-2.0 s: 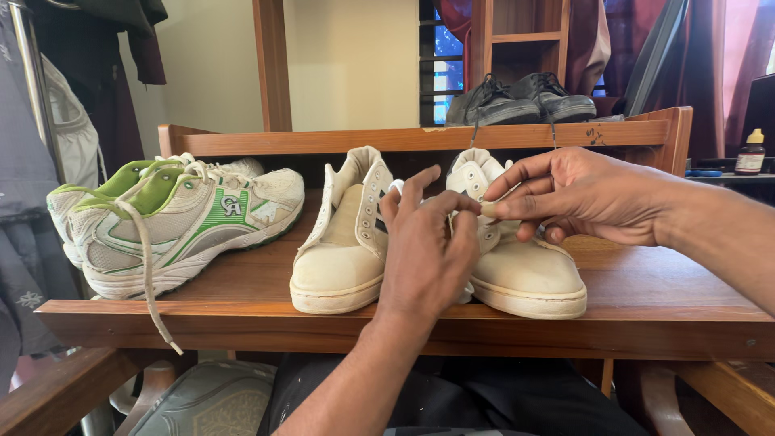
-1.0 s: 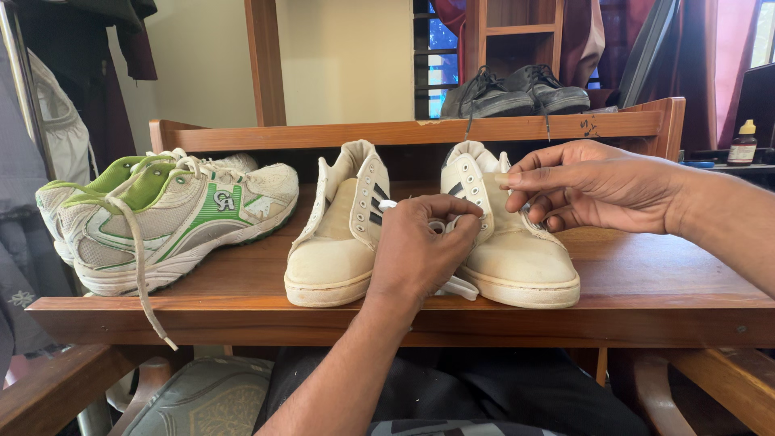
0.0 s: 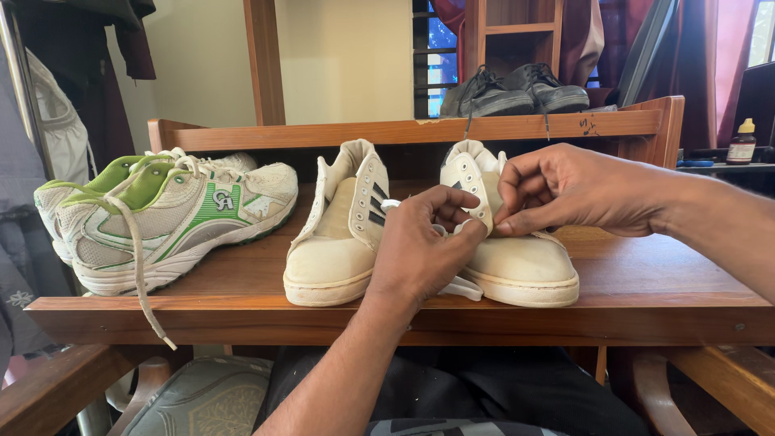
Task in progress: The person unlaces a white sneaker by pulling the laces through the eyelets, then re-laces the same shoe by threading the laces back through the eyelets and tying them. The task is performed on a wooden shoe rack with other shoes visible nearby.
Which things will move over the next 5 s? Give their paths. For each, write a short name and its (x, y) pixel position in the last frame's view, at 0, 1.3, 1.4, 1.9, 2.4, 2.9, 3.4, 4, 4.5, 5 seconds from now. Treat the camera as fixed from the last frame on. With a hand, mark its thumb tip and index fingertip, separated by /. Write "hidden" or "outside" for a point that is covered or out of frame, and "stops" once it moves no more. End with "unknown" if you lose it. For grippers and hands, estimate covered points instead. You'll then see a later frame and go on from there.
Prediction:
white sneaker with black stripes: (504, 242) (506, 243) (504, 238) (502, 238) (502, 238) (502, 238) (511, 244) (513, 257) (507, 248) (511, 246)
white flat shoelace: (458, 283) (461, 291) (460, 291) (445, 283) (398, 256) (393, 322) (390, 231) stops
left hand: (477, 224)/(472, 210) (492, 229)/(471, 205) (491, 230)/(470, 209) (484, 238)/(465, 209) (459, 187)/(457, 160) (506, 221)/(506, 206) (516, 225)/(512, 218) (526, 227)/(521, 228) (532, 228)/(525, 186) (531, 226)/(534, 195)
right hand: (503, 229)/(511, 216) (499, 234)/(500, 213) (515, 226)/(510, 202) (553, 222)/(539, 204) (547, 208)/(535, 184) (533, 233)/(545, 211) (560, 220)/(542, 203) (558, 221)/(539, 207) (562, 207)/(541, 214) (552, 204)/(528, 219)

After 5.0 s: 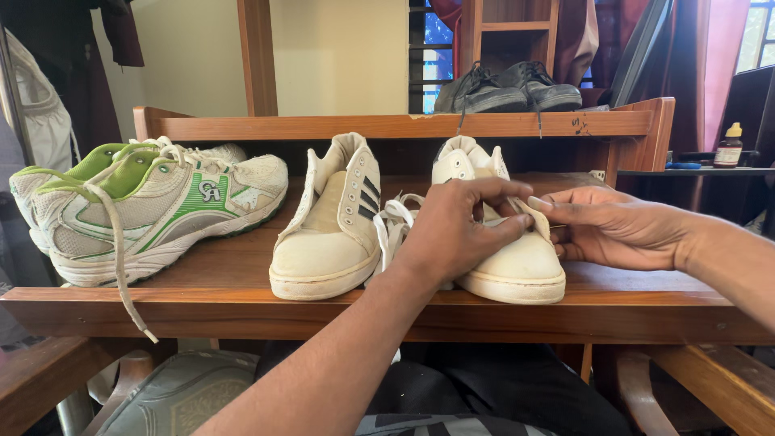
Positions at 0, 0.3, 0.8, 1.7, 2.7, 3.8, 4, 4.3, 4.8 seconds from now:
white flat shoelace: (387, 228) (387, 229) (391, 226) (384, 226) (390, 223) (389, 289) (389, 257) (367, 215) (502, 203)
left hand: (526, 225)/(530, 194) (530, 228)/(531, 200) (532, 234)/(526, 208) (523, 234)/(517, 213) (521, 235)/(511, 210) (478, 243)/(461, 230) (466, 243)/(455, 232) (400, 186)/(393, 180) (498, 238)/(488, 226)
right hand: (547, 203)/(523, 218) (565, 192)/(537, 212) (560, 215)/(548, 225) (643, 173)/(627, 192) (589, 209)/(576, 201) (531, 212)/(538, 235) (533, 215)/(534, 238) (539, 222)/(549, 235) (543, 227)/(546, 231)

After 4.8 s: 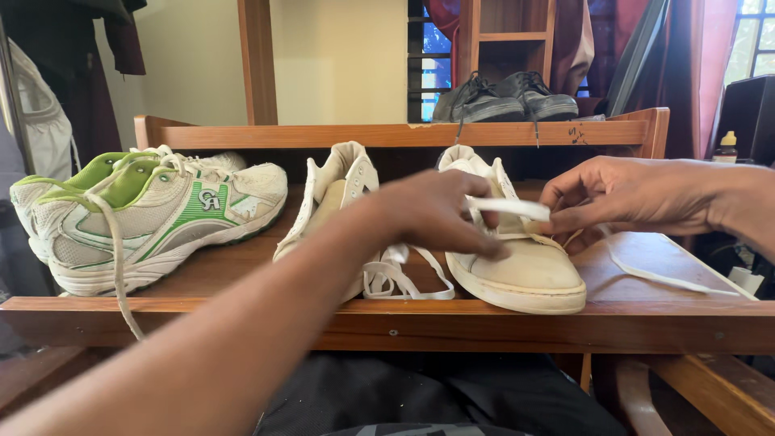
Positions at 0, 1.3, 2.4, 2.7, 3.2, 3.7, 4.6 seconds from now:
white sneaker with black stripes: (511, 240) (473, 236) (473, 236) (474, 241) (480, 237) stops
white flat shoelace: (503, 208) (392, 234) (406, 260) (407, 280) (414, 276) (392, 283) (420, 241)
left hand: (499, 243)/(489, 231) (348, 32)/(385, 11) (425, 180)/(430, 176) (470, 219)/(480, 205) (469, 233)/(467, 228) (462, 238)/(457, 226) (464, 180)/(457, 196)
right hand: (543, 232)/(547, 235) (729, 95)/(672, 92) (593, 202)/(573, 167) (532, 251)/(522, 237) (585, 215)/(585, 230) (643, 184)/(643, 189) (655, 292)/(630, 298)

